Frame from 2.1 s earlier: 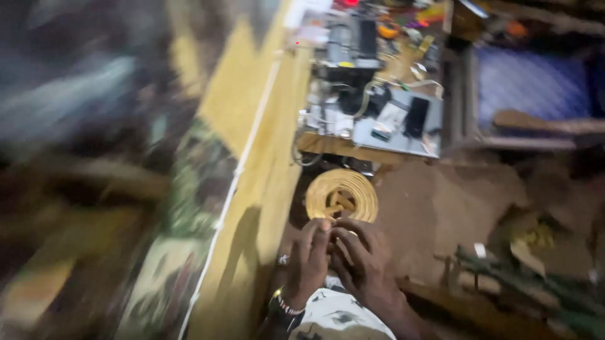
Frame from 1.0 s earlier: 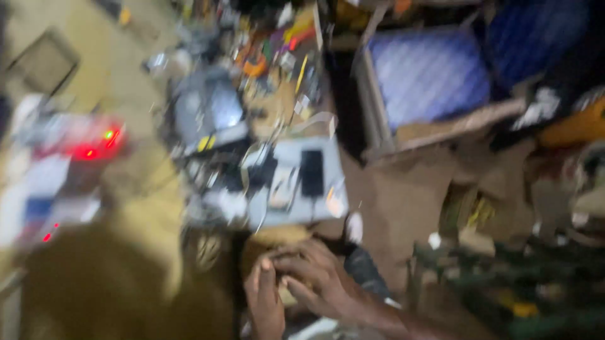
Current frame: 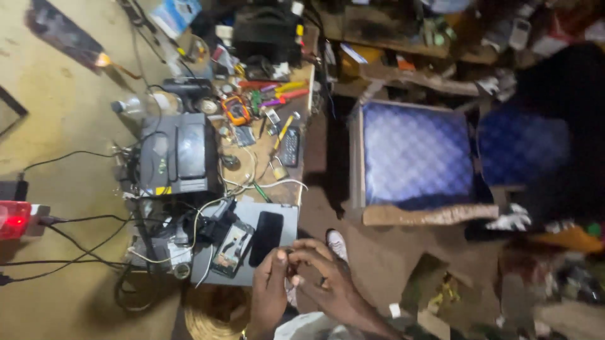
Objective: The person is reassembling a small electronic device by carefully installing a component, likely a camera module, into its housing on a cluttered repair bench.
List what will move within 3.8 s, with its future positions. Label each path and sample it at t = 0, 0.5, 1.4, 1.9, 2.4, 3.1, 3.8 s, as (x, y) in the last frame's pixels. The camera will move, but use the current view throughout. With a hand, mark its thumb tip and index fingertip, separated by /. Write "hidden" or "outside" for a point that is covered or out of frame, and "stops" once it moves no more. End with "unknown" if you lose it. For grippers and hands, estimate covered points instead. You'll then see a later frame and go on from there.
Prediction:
left hand: (280, 252)/(297, 267) (325, 195)/(335, 195) (306, 167)/(293, 154) (274, 112)/(271, 115) (299, 98)/(294, 94) (354, 122)/(354, 125) (415, 112)/(409, 111)
right hand: (294, 277)/(289, 263) (341, 207)/(334, 193) (289, 139)/(260, 165) (265, 100)/(245, 127) (278, 81)/(294, 83) (337, 111)/(338, 129) (388, 92)/(386, 119)

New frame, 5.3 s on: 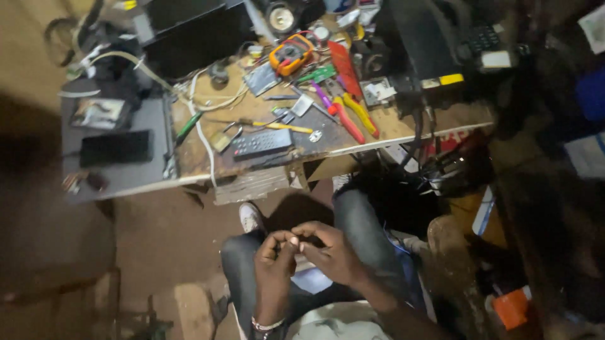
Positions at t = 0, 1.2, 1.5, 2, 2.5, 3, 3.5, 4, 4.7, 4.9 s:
small round black housing: hidden (287, 268) (290, 275) (294, 288) (303, 300) hidden hidden hidden (306, 295) (307, 292)
left hand: (295, 241)/(296, 244) (296, 282)/(290, 249) (300, 276)/(297, 259) (303, 293)/(290, 286) (313, 311)/(300, 292) (301, 298)/(306, 291) (306, 294)/(308, 298) (302, 297)/(309, 297) (302, 298)/(306, 288) (306, 295)/(309, 284)
right hand: (304, 244)/(296, 232) (320, 271)/(320, 275) (316, 278)/(318, 279) (314, 296)/(313, 298) (314, 310)/(314, 305) (316, 297)/(313, 298) (314, 302)/(312, 296) (314, 301)/(313, 293) (310, 300)/(314, 295) (311, 296)/(316, 297)

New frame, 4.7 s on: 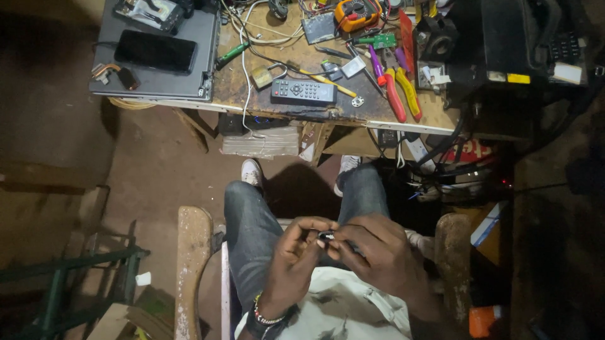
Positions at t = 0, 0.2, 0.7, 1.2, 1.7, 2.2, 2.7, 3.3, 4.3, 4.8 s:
small round black housing: (325, 236) (325, 235) (330, 238) (330, 243) (334, 249) (337, 255) (341, 259) (343, 263) stops
tiny silver component: (331, 237) (330, 234) (338, 236) (337, 242) (338, 249) (346, 249) (348, 250) hidden hidden hidden
left hand: (321, 237)/(326, 230) (323, 237)/(329, 227) (324, 238)/(333, 231) (327, 242)/(333, 234) (333, 251)/(336, 240) (332, 257)/(332, 242) (341, 265)/(332, 253) (340, 271)/(333, 258) (347, 270)/(339, 254) (342, 269)/(339, 258)
right hand: (333, 238)/(337, 235) (336, 234)/(339, 237) (344, 236)/(347, 238) (340, 243)/(347, 244) (345, 251)/(348, 250) (352, 252)/(352, 250) (354, 253)/(356, 251) (354, 261)/(358, 259) (351, 262)/(352, 265) (353, 258)/(354, 259)

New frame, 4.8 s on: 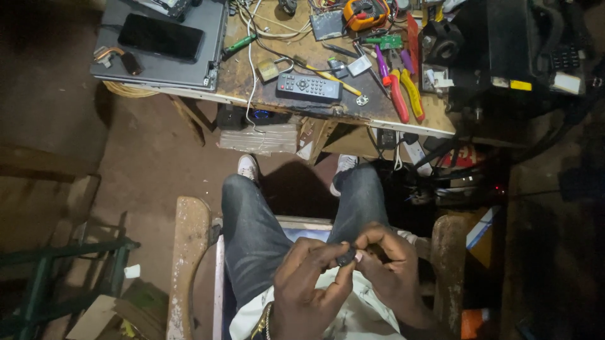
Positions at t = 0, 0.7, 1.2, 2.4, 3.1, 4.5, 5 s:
small round black housing: (346, 256) (348, 266) (348, 273) (352, 273) (357, 274) (352, 277) (349, 269)
tiny silver component: hidden (363, 264) hidden (362, 266) (365, 265) (360, 285) (360, 273)
left hand: (348, 261)/(347, 249) (351, 274)/(345, 257) (349, 277)/(347, 264) (356, 277)/(348, 268) (360, 289)/(352, 269) (363, 298)/(352, 266) (354, 279)/(347, 257)
right hand: (358, 251)/(358, 253) (368, 266)/(371, 267) (364, 275)/(366, 272) (369, 270)/(369, 270) (372, 268)/(372, 268) (368, 286)/(369, 284) (369, 273)/(370, 273)

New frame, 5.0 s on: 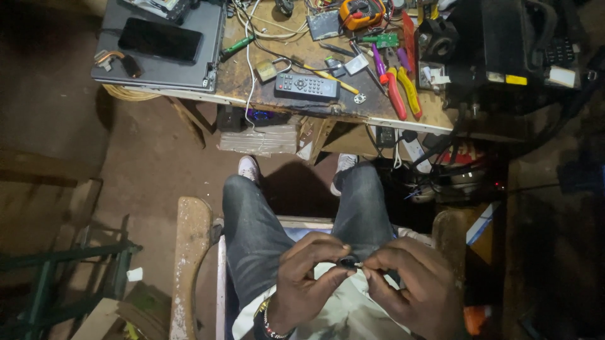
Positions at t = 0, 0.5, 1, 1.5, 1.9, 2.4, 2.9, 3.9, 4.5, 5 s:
small round black housing: (348, 263) (347, 261) (348, 263) (347, 256) (345, 250) (352, 253) (356, 275) (358, 281) (351, 277) (340, 260)
left hand: (353, 272)/(346, 251) (352, 268)/(344, 254) (355, 268)/(348, 255) (348, 257)/(345, 250) (345, 251)/(346, 244) (349, 257)/(350, 249) (352, 279)/(352, 274) (354, 285)/(353, 284) (349, 282)/(349, 280) (335, 267)/(339, 261)
right hand: (367, 265)/(369, 265) (371, 258)/(370, 266) (373, 259)/(373, 268) (357, 257)/(361, 253) (354, 255)/(357, 250) (356, 264)/(357, 244) (359, 286)/(357, 266) (359, 295)/(355, 273) (353, 292)/(348, 270) (347, 267)/(345, 244)

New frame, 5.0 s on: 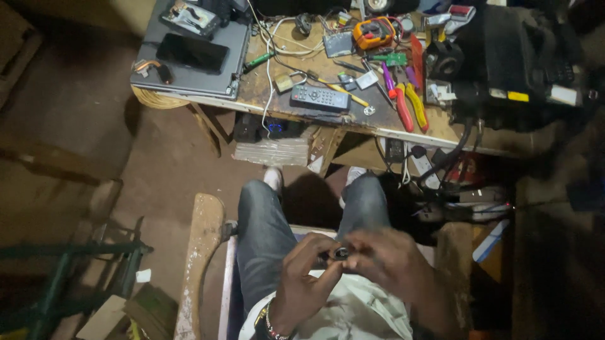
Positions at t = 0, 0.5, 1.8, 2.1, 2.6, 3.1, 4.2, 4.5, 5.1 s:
grey remote control: (320, 98) (316, 97) (308, 193) (310, 207) (309, 212) (309, 212) (313, 208) (311, 208) (314, 194)
small round black housing: (340, 252) (303, 225) (303, 230) (307, 234) (307, 235) (308, 234) (313, 235) (316, 234) (307, 235)
left hand: (336, 259)/(339, 253) (306, 229)/(300, 222) (307, 235)/(302, 225) (310, 238)/(306, 229) (310, 240)/(305, 231) (311, 239)/(308, 229) (317, 240)/(311, 229) (319, 238)/(314, 228) (310, 241)/(304, 230)
right hand: (347, 262)/(347, 241) (325, 110)/(329, 91) (312, 199)/(302, 187) (314, 216)/(305, 203) (312, 218)/(304, 207) (314, 218)/(304, 207) (310, 217)/(309, 210) (306, 217)/(305, 209) (315, 204)/(311, 191)

